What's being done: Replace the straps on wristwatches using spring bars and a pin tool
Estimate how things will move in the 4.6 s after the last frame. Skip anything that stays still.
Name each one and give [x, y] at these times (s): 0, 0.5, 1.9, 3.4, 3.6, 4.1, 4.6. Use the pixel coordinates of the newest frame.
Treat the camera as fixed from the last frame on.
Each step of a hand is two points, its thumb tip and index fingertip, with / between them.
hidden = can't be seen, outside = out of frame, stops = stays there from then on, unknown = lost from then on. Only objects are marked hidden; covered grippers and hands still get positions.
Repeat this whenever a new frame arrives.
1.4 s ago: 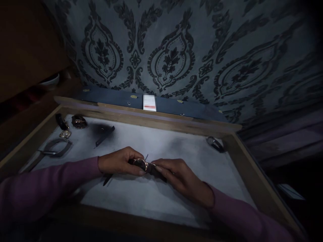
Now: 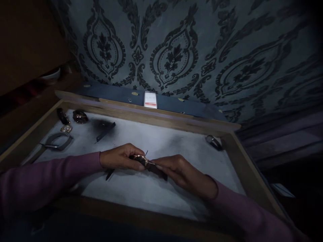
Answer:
left hand: [145, 171]/[141, 171] [146, 168]/[142, 168] [146, 169]/[142, 169] [145, 170]/[140, 170] [147, 171]/[139, 169] [151, 176]/[139, 169] [151, 175]/[139, 169]
right hand: [156, 166]/[151, 176] [157, 165]/[149, 172] [155, 166]/[154, 179] [156, 165]/[149, 172] [156, 162]/[156, 175] [156, 162]/[153, 170] [156, 163]/[156, 178]

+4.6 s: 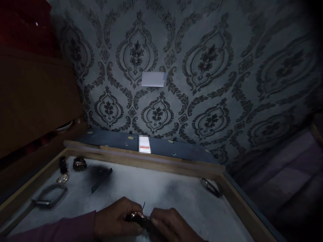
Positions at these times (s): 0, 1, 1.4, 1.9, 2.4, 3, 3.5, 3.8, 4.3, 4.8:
gold wristwatch with dark leather strap: [137, 217] [137, 222] [137, 225] [136, 220] [137, 225] [138, 232] [139, 222] stops
left hand: [146, 236]/[134, 229] [141, 237]/[136, 239] [141, 240]/outside [142, 230]/[135, 236] [142, 240]/outside outside [142, 237]/[137, 240] stops
right hand: [150, 216]/[154, 241] [148, 225]/outside [149, 228]/outside [147, 219]/outside [148, 227]/outside [151, 233]/outside [150, 223]/outside stops

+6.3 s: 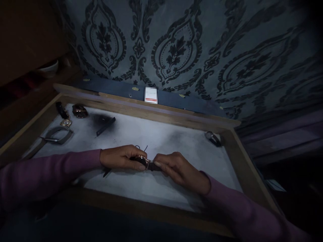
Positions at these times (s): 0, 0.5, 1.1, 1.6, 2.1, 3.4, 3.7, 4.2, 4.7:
left hand: [146, 170]/[140, 171] [147, 165]/[141, 167] [147, 174]/[141, 174] [147, 171]/[142, 172] [149, 165]/[141, 167] [149, 164]/[143, 166] [149, 166]/[142, 167] [148, 172]/[140, 172] [147, 165]/[139, 167]
right hand: [154, 163]/[158, 175] [153, 159]/[162, 172] [156, 166]/[160, 177] [155, 164]/[161, 175] [156, 159]/[163, 171] [155, 159]/[164, 172] [154, 160]/[164, 173] [155, 166]/[166, 177] [153, 159]/[161, 173]

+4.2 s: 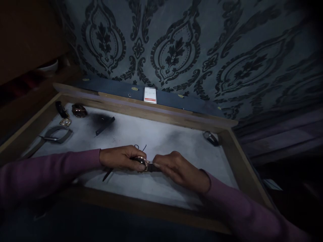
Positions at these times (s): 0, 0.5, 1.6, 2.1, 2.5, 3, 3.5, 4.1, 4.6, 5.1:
left hand: [146, 170]/[139, 171] [146, 164]/[138, 166] [146, 166]/[140, 168] [143, 167]/[141, 163] [143, 167]/[141, 163] stops
right hand: [154, 165]/[164, 175] [152, 158]/[160, 171] [153, 159]/[160, 172] [153, 154]/[158, 167] [153, 154]/[158, 168] [153, 156]/[159, 169] stops

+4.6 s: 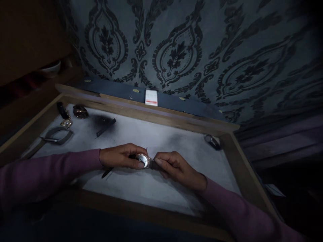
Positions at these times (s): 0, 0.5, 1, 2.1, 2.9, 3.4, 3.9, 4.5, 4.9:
gold wristwatch with dark leather strap: [143, 161] [142, 161] [142, 164] [143, 158] [144, 158] [147, 158] [147, 156] stops
left hand: [146, 169]/[145, 168] [145, 169]/[143, 169] [146, 172]/[141, 173] [149, 165]/[142, 166] [148, 174]/[146, 162] [139, 165]/[147, 159] [138, 157]/[151, 146] [143, 156]/[144, 159] [147, 153]/[142, 160]
right hand: [154, 159]/[160, 173] [154, 160]/[159, 174] [153, 166]/[159, 178] [155, 157]/[162, 171] [158, 151]/[162, 166] [161, 150]/[162, 162] [161, 148]/[161, 161] [161, 145]/[161, 158] [161, 146]/[165, 160]

